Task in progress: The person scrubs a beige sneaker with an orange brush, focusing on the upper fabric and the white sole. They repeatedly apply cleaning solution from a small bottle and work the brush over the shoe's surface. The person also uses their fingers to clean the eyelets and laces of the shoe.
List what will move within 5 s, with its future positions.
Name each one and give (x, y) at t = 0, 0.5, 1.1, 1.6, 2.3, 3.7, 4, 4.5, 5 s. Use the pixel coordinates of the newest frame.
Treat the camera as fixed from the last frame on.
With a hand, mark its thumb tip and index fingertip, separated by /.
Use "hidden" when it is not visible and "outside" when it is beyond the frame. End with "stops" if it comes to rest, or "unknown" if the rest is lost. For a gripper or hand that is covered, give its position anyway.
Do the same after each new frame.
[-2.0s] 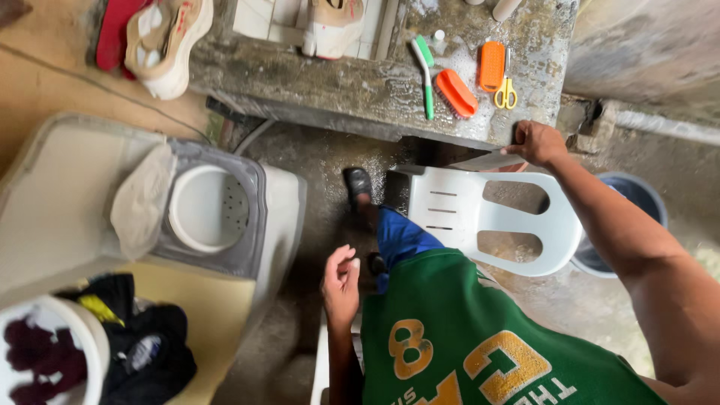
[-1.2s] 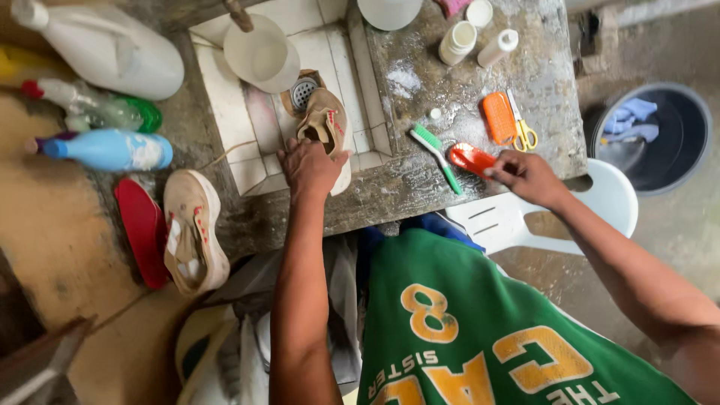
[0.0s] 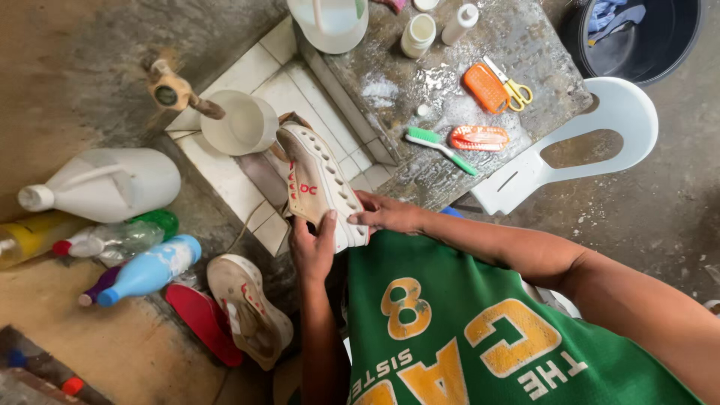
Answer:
beige sneaker with white sole: (321, 186) (319, 216) (312, 226) (314, 237) (307, 225) (310, 245) (310, 245) (306, 231) (310, 242)
orange scrub brush: (479, 137) (479, 137) (461, 140) (448, 122) (452, 123) (439, 121) stops
small open white bottle: (419, 35) (419, 35) (419, 35) (419, 35) (419, 35) (389, 76) (392, 81) (398, 68) (398, 73)
left hand: (335, 210)/(315, 195) (316, 225)/(315, 218) (322, 242)/(320, 240) (303, 249)/(302, 237) (324, 239)/(319, 233) (324, 253)/(321, 252) stops
right hand: (351, 220)/(339, 197) (418, 156)/(421, 143) (476, 151)/(471, 126) (457, 131)/(463, 115) (459, 131)/(468, 116) (403, 93)/(383, 54) (406, 100)/(390, 61) (409, 92)/(395, 53) (411, 88)/(401, 51)

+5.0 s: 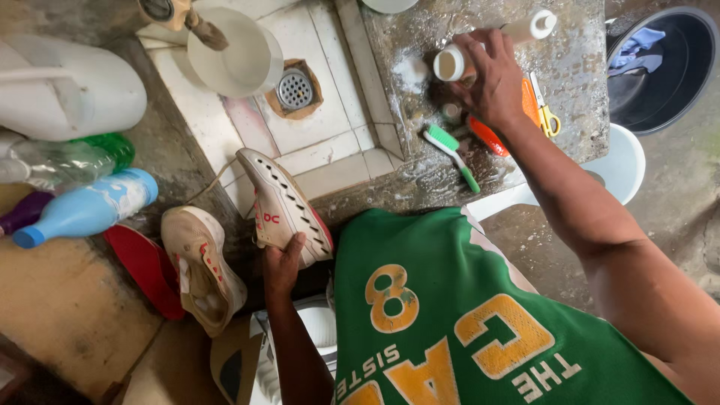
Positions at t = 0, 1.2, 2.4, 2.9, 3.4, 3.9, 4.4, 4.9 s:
beige sneaker with white sole: (283, 207) (289, 205) (304, 216) (313, 209) (306, 206) (295, 211) stops
orange scrub brush: (486, 136) (486, 136) (225, 93) (317, 187) (377, 131) (444, 129) (354, 93) (251, 138)
small open white bottle: (453, 63) (457, 45) stops
left hand: (300, 232)/(297, 229) (311, 229)/(303, 222) (320, 248)/(318, 250) (343, 244)/(328, 222) (330, 242)/(326, 234) (330, 238)/(324, 232) (334, 242)/(324, 236) (351, 236)/(335, 229)
right hand: (454, 82)/(463, 36) (439, 74)/(484, 21) (256, 96)/(249, 75) (325, 205)/(330, 189) (384, 149)/(390, 128) (444, 138)/(456, 124) (358, 99)/(362, 76) (284, 137)/(291, 124)

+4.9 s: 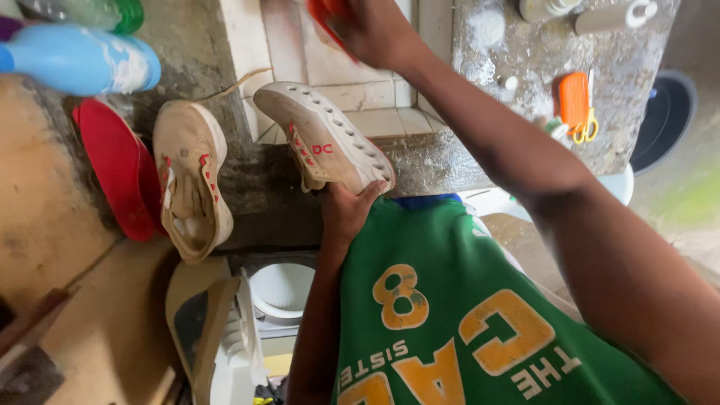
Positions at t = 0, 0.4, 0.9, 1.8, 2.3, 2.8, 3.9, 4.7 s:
beige sneaker with white sole: (325, 137) (312, 143) (310, 145) (305, 141) (303, 143) (314, 146) (313, 152) (319, 153)
orange scrub brush: (325, 16) (302, 87) (309, 93) (340, 120) (291, 86) (294, 81) (269, 64) (362, 153)
left hand: (380, 181)/(360, 169) (381, 174)/(368, 169) (384, 170)/(370, 168) (382, 167)/(370, 163) (384, 167)/(369, 162) (388, 167)/(372, 177) (332, 172)/(331, 160) (372, 199)/(350, 183)
right hand: (346, 40)/(356, 29) (308, 115)/(329, 94) (313, 113)/(335, 97) (328, 128)/(345, 109) (303, 117)/(320, 91) (300, 110)/(316, 91) (274, 80)/(280, 51) (344, 156)/(366, 140)

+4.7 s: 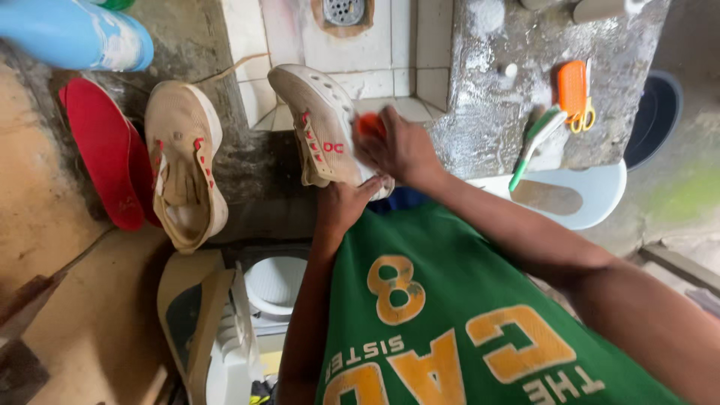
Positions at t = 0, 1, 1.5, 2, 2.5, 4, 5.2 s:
beige sneaker with white sole: (325, 129) (320, 123) (316, 131) (314, 131) (320, 131) (305, 130) (287, 132)
orange scrub brush: (370, 127) (350, 60) (317, 15) (322, 26) (337, 55) (344, 68) (321, 110)
left hand: (382, 176)/(359, 160) (361, 176)/(342, 160) (351, 188)/(337, 174) (352, 180)/(333, 161) (357, 179)/(335, 149) (341, 179)/(322, 153) (306, 172)/(290, 146)
right hand: (351, 132)/(374, 114) (338, 67)/(349, 59) (324, 47)/(338, 30) (322, 55)/(340, 42) (328, 72)/(345, 52) (322, 59)/(333, 57) (322, 140)/(328, 121)

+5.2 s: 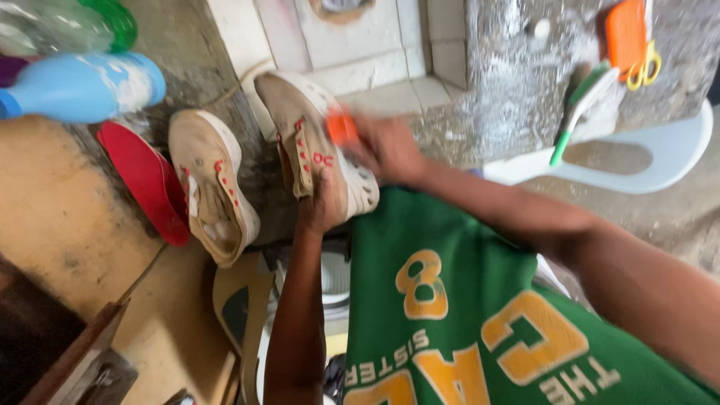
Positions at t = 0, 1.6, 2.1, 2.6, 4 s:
beige sneaker with white sole: (313, 144) (320, 136) (345, 134) (293, 185) (334, 170)
orange scrub brush: (342, 128) (227, 53) hidden hidden (442, 126)
left hand: (333, 182)/(317, 157) (368, 169)/(364, 152) (329, 173)/(332, 164) (332, 191)/(324, 176) (353, 194)/(350, 181)
right hand: (344, 158)/(350, 139) (230, 67)/(247, 52) unknown

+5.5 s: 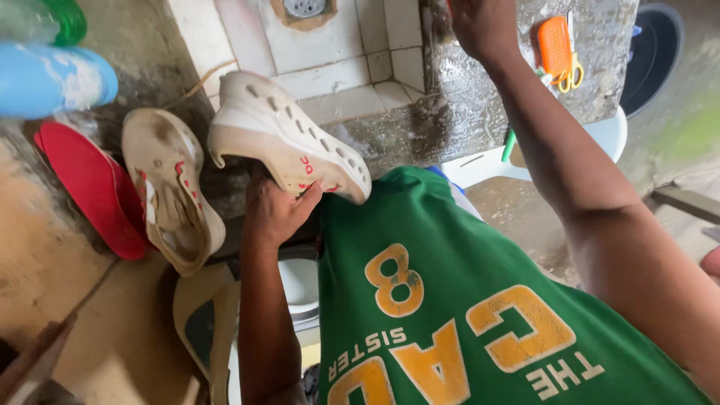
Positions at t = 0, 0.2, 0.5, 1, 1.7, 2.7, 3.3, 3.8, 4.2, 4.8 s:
beige sneaker with white sole: (287, 137) (283, 140) (282, 134) (289, 149) (296, 149) (290, 154) stops
orange scrub brush: hidden hidden (370, 116) (358, 163) (264, 52) (323, 98) (319, 76) (318, 91) (314, 120) (314, 128)
left hand: (321, 188)/(310, 171) (286, 163)/(287, 149) (286, 155)/(282, 152) (300, 153)/(285, 133) (307, 148)/(301, 139) (296, 151)/(295, 149) (291, 151)/(292, 147) (291, 152)/(291, 146) (294, 143)/(294, 130) (291, 147)/(290, 144)

